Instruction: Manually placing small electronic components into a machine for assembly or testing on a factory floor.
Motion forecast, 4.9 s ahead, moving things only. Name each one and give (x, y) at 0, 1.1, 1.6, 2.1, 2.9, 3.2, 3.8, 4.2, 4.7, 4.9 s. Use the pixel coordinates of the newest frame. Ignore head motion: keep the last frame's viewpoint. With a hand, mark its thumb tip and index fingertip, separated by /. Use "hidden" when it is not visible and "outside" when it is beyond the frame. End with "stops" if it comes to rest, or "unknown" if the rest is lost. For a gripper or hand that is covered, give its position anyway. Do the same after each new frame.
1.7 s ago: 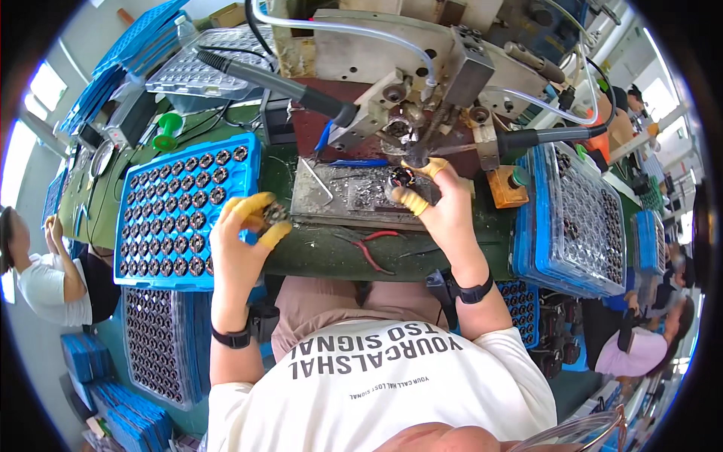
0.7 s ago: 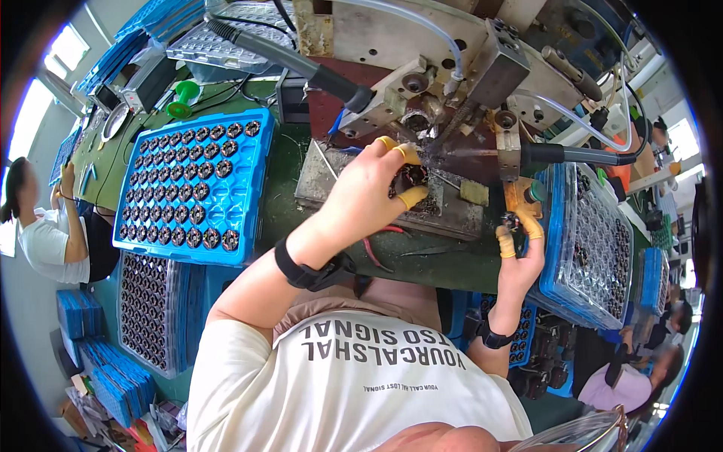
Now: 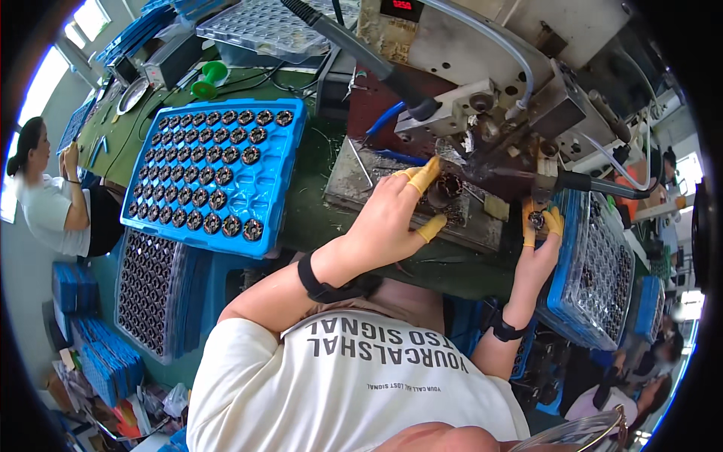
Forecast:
black ring component: (537, 220) (618, 245) (600, 216) stops
black ring component: (448, 185) (448, 185) (448, 185) (448, 185) (448, 185) (448, 185) (468, 189) (526, 225) (496, 234) (485, 226)
black ring component: (253, 229) (234, 226) (218, 207) (299, 189) (307, 197) (308, 199) (387, 194) (448, 184) stops
left hand: (433, 220)/(435, 169) (238, 232)/(235, 216) (220, 216)/(219, 189) (304, 204)/(299, 173) (310, 214)/(304, 183) (311, 215)/(304, 185) (387, 208)/(384, 171) (450, 203)/(441, 160) (445, 207)/(450, 179) (448, 207)/(447, 167)
right hand: (531, 221)/(546, 214) (612, 249)/(619, 237) (606, 226)/(610, 214) (502, 267)/(511, 255) (480, 256)/(488, 242) (471, 238)/(482, 222) (455, 194)/(475, 176) (512, 229)/(529, 217) (473, 239)/(499, 216) (461, 235)/(488, 210)

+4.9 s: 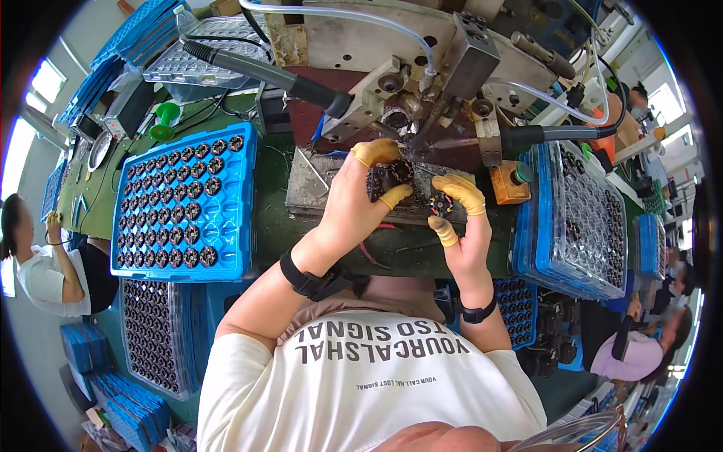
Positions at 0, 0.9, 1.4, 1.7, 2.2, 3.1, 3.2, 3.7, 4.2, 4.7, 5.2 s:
black ring component: (441, 203) (509, 201) (594, 175) (586, 171) stops
black ring component: (400, 172) (398, 175) (397, 177) (397, 177) (397, 177) (397, 177) (397, 177) (397, 177) (459, 187) (510, 181) (516, 188)
black ring component: (193, 210) (193, 210) (192, 203) (192, 224) (247, 203) (267, 213) (269, 214) (272, 214) (394, 170) (393, 171) (396, 177)
left hand: (406, 191)/(394, 153) (189, 221)/(180, 206) (190, 213)/(180, 193) (205, 222)/(191, 195) (247, 205)/(237, 180) (270, 227)/(262, 201) (271, 228)/(263, 201) (280, 228)/(269, 201) (396, 186)/(386, 151) (403, 188)/(390, 151) (224, 228)/(212, 208)
right hand: (424, 217)/(446, 186) (506, 208)/(518, 186) (588, 180)/(592, 170) (586, 177)/(589, 164) (472, 246)/(477, 235) (460, 202)/(469, 186) (445, 191)/(455, 176) (395, 194)/(413, 165) (449, 195)/(466, 175) (506, 186)/(520, 175) (513, 186)/(525, 176)

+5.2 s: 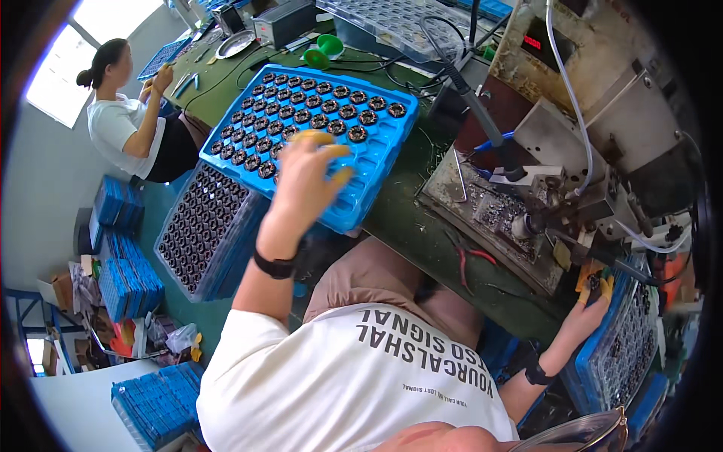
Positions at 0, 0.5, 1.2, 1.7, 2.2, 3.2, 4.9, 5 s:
black ring component: (594, 285) (648, 318) (647, 315) hidden hidden hidden hidden hidden
black ring component: (531, 223) (531, 223) (531, 223) (531, 223) (531, 223) (531, 223) (594, 286) (590, 286)
black ring component: (301, 159) (291, 155) (375, 167) (391, 175) (401, 183) (406, 185) (533, 222) (533, 222)
left hand: (351, 175)/(351, 152) (301, 163)/(299, 142) (368, 179)/(378, 152) (383, 190)/(392, 159) (394, 196)/(402, 166) (400, 198)/(403, 171) (322, 197)/(327, 179) (317, 192)/(323, 176)
right hand: (591, 282)/(603, 280) (636, 321)/(649, 312) (644, 328)/(651, 310) (654, 318)/(663, 301) (521, 289)/(536, 279) (520, 235)/(544, 223) (591, 287)/(602, 286) (583, 289)/(599, 283)

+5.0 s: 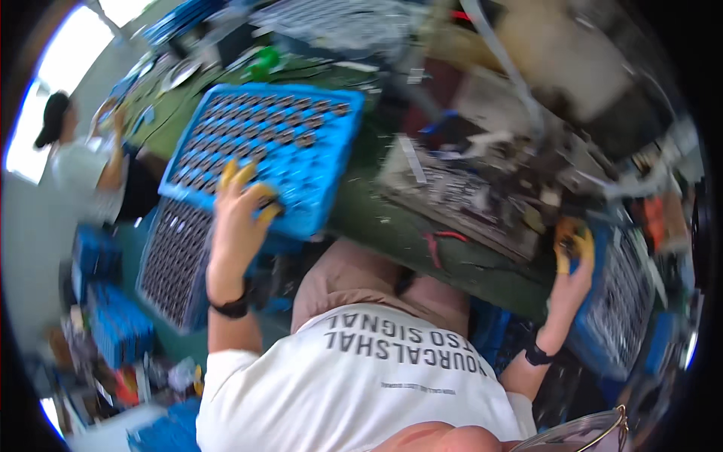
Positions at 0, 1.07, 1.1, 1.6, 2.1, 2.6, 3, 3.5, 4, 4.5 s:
black ring component: (488, 193) (488, 193) (488, 193) (488, 193) (488, 193) (488, 193) (495, 187) (542, 237) (563, 236) (565, 240)
black ring component: (271, 207) (303, 177) (323, 170) (350, 184) (352, 185) (354, 187) (365, 185) (483, 188) (481, 189) (484, 194)
left hand: (270, 211)/(271, 193) (314, 186)/(309, 154) (321, 184)/(316, 153) (348, 197)/(346, 169) (351, 200)/(351, 171) (352, 201)/(351, 171) (360, 200)/(362, 168) (480, 206)/(478, 171) (478, 204)/(475, 170) (307, 180)/(306, 160)
right hand: (562, 247)/(577, 237) (655, 273)/(659, 260) (656, 275)/(661, 260) (498, 265)/(507, 252) (501, 264)/(508, 252) (499, 248)/(513, 234) (479, 199)/(503, 181) (523, 245)/(545, 228) (546, 241)/(566, 228) (561, 237)/(574, 229)

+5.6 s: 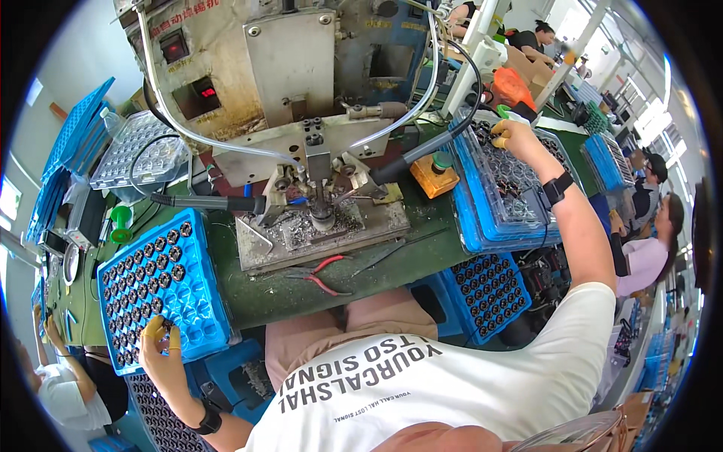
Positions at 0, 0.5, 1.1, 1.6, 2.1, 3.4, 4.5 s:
black ring component: (322, 215) (322, 215) (322, 215) (322, 215) (322, 215) (416, 213) (446, 191)
black ring component: (164, 329) (206, 285) (213, 283) (215, 285) (219, 287) (322, 210) hidden
left hand: (173, 331)/(157, 317) (217, 298)/(200, 276) (222, 291)/(206, 273) (227, 293)/(210, 276) (230, 297)/(213, 280) (331, 225)/(315, 198) (167, 313)/(152, 302)
right hand: (495, 144)/(495, 133) (478, 197)/(470, 184) (396, 256)/(390, 256) (390, 260)/(387, 259) (328, 226)/(339, 195) (408, 226)/(419, 204) (451, 203)/(450, 178)

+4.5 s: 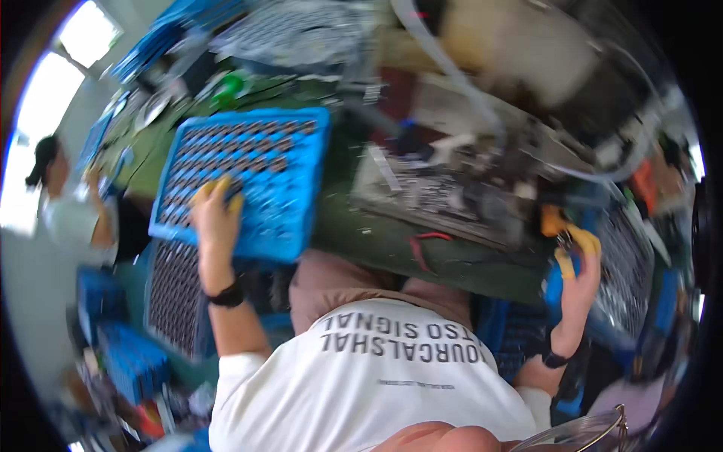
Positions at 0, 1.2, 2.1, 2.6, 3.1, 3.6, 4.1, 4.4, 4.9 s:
black ring component: hidden (465, 193) (465, 193) (465, 193) (507, 207) (534, 231) (555, 218) (560, 227) (636, 246)
black ring component: (232, 191) (324, 189) (332, 200) (332, 201) (460, 189) (465, 187) stops
black ring component: (229, 207) (229, 207) (229, 207) (229, 207) (229, 207) (229, 207) (229, 207) (231, 202) (267, 186)
left hand: (237, 197)/(227, 179) (325, 202)/(319, 173) (334, 212)/(326, 187) (335, 213)/(327, 187) (461, 205)/(456, 168) (465, 204)/(459, 164) (422, 210)/(422, 159) (237, 208)/(226, 189) (263, 196)/(258, 171)
right hand: (561, 251)/(573, 230) (545, 269)/(545, 262) (493, 250)/(501, 234) (460, 214)/(482, 190) (496, 219)/(513, 199) (523, 237)/(540, 224) (551, 217)/(564, 211) (553, 225)/(566, 216) (630, 246)/(638, 237)

